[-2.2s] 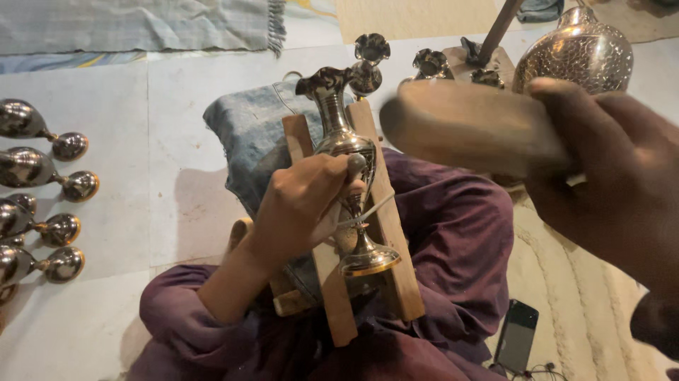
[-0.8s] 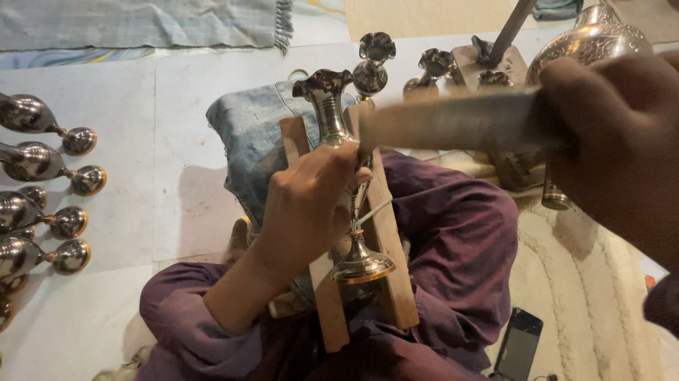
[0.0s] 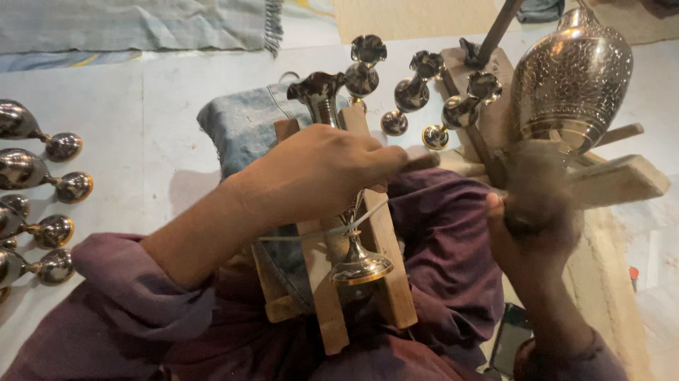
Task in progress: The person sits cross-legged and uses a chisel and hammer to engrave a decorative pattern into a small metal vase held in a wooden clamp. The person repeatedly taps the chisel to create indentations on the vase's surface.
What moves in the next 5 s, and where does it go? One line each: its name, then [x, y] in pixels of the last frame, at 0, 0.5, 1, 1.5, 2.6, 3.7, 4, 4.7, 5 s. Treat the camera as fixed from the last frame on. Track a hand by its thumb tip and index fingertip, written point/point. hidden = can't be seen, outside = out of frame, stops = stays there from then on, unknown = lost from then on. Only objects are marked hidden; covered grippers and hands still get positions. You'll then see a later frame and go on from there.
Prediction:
flat wooden mallet stick: [536, 190] [517, 175] [473, 77] [431, 67] [525, 113] [544, 159] [517, 154] [402, 80] [338, 41]
small engraving chisel: [405, 164] [408, 170] [341, 156] [304, 159] [379, 141] [410, 163] [400, 155] [315, 155] [294, 159]
left hand: [363, 174]/[388, 162] [369, 178]/[394, 167] [353, 170]/[346, 146] [327, 163]/[315, 163] [375, 162]/[377, 142] [369, 164]/[396, 160] [374, 164]/[389, 158] [336, 164]/[317, 158] [319, 161]/[301, 157]
right hand: [494, 200]/[523, 192] [505, 183]/[539, 166] [506, 126]/[540, 61] [481, 82]/[491, 51] [530, 135]/[544, 99] [496, 183]/[530, 168] [517, 166]/[553, 139] [438, 90]/[437, 48] [410, 63]/[399, 34]

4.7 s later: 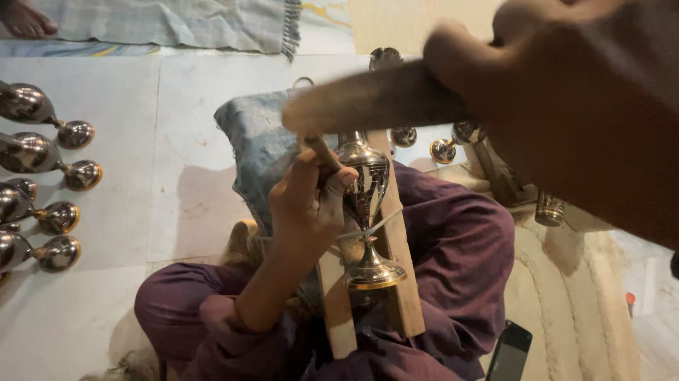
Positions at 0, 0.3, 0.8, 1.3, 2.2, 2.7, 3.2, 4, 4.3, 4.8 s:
flat wooden mallet stick: [424, 93] [368, 52] [282, 75] [516, 85] [509, 85] [348, 57] [303, 40] [348, 42] [439, 50] [415, 52]
small engraving chisel: [330, 160] [310, 162] [310, 158] [373, 148] [357, 147] [317, 148] [303, 153] [325, 137] [327, 136] [330, 143]
left hand: [351, 170]/[332, 163] [334, 166]/[316, 161] [336, 161]/[319, 163] [383, 161]/[381, 133] [363, 165]/[364, 140] [338, 156]/[323, 152] [324, 154]/[312, 157] [349, 147]/[331, 143] [350, 147]/[331, 139] [339, 149]/[339, 146]
right hand: [459, 105]/[462, 66] [435, 78]/[428, 50] [437, 86]/[430, 63] [531, 113]/[545, 90] [531, 123]/[531, 78] [408, 75]/[386, 47] [375, 88]/[352, 60] [423, 70]/[407, 44] [487, 67]/[479, 39] [462, 80]/[465, 39]

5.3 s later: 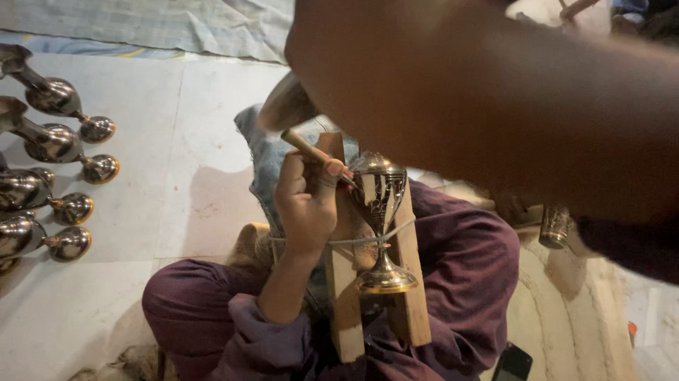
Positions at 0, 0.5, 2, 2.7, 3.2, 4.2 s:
flat wooden mallet stick: [302, 93] [372, 64] [469, 95] [561, 245] [588, 231] [450, 279]
small engraving chisel: [320, 158] [334, 149] [356, 162] [418, 208] [426, 203] [345, 282]
left hand: [338, 163]/[331, 163] [358, 154]/[345, 154] [373, 176]/[362, 167] [383, 196]/[412, 201] [386, 189]/[422, 196] [348, 292]/[348, 273]
right hand: [402, 99]/[384, 64] [446, 102]/[434, 66] [518, 118]/[515, 86] [511, 228]/[528, 228] [512, 227]/[531, 226] [422, 330]/[419, 286]

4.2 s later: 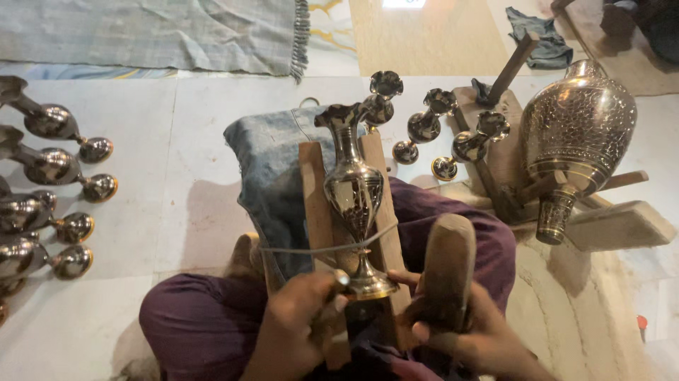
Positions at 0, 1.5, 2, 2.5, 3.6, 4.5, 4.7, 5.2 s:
flat wooden mallet stick: [446, 280] [475, 136] [439, 96] [439, 78] [320, 151] [518, 224] [525, 208] [505, 153]
small engraving chisel: [337, 288] [351, 148] [345, 159] [344, 155] [320, 205] [412, 199] [413, 196] [364, 177]
left hand: [341, 298]/[340, 279] [367, 168]/[352, 137] [359, 172]/[342, 157] [361, 169]/[343, 159] [349, 203]/[328, 204] [381, 205]/[407, 190] [377, 200]/[408, 186] [372, 197]/[366, 178]
right hand: [419, 334]/[415, 288] [498, 182]/[486, 113] [489, 120]/[429, 68] [492, 118]/[439, 47] [412, 148]/[335, 99] [513, 232]/[540, 194] [519, 241]/[548, 190] [507, 197]/[481, 142]

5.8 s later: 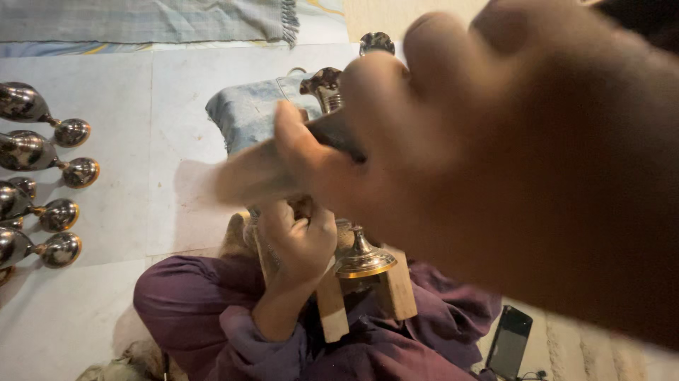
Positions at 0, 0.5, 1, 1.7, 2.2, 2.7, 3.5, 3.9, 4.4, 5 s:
flat wooden mallet stick: [334, 135] [363, 120] [396, 107] [563, 195] [549, 188] [519, 127] [298, 139] [288, 151] [275, 122] [438, 60]
small engraving chisel: [336, 165] [320, 179] [323, 169] [415, 178] [394, 161] [379, 160] [313, 185] [312, 179] [311, 170] [334, 138]
left hand: [325, 186]/[315, 195] [342, 176]/[329, 177] [352, 171]/[342, 172] [390, 174]/[412, 166] [381, 172]/[389, 159] [373, 180]/[381, 150] [333, 185]/[319, 191] [331, 199]/[314, 206] [331, 163]/[319, 173] [357, 148]/[339, 142]
right hand: [391, 146]/[325, 87] [405, 132]/[343, 68] [470, 105]/[408, 47] [512, 201]/[541, 183] [506, 192]/[551, 170] [539, 151]/[543, 93] [366, 120]/[313, 59] [373, 134]/[327, 84] [375, 93]/[351, 50] [483, 68]/[474, 42]

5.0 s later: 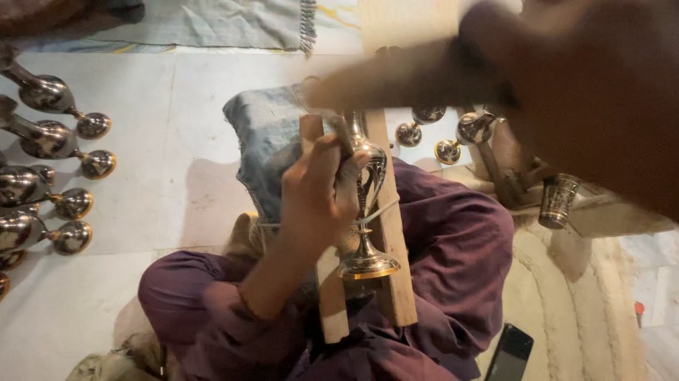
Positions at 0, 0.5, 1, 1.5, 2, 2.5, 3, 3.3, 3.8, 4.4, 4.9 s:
flat wooden mallet stick: [451, 74] [546, 138] [592, 125] [526, 157] [505, 98] [351, 89] [339, 130] [526, 197] [574, 208] [472, 138] [284, 88]
small engraving chisel: [345, 144] [402, 142] [382, 132] [417, 156] [365, 141] [319, 160] [357, 160] [381, 160] [411, 191] [345, 159] [312, 166]
left hand: [367, 155]/[350, 148] [394, 165]/[389, 147] [385, 156]/[392, 120] [389, 174]/[399, 154] [373, 160]/[368, 135] [342, 167]/[330, 168] [324, 171]/[329, 167] [375, 177]/[398, 148] [373, 179]/[409, 181] [350, 172]/[351, 153] [332, 172]/[323, 170]
right hand: [494, 85]/[487, 59] [528, 137]/[540, 121] [520, 163]/[566, 142] [506, 165]/[547, 146] [522, 120]/[532, 87] [419, 70]/[397, 42] [418, 141]/[416, 79] [492, 241]/[493, 168] [535, 205]/[545, 185] [517, 157]/[506, 103] [385, 93]/[318, 38]

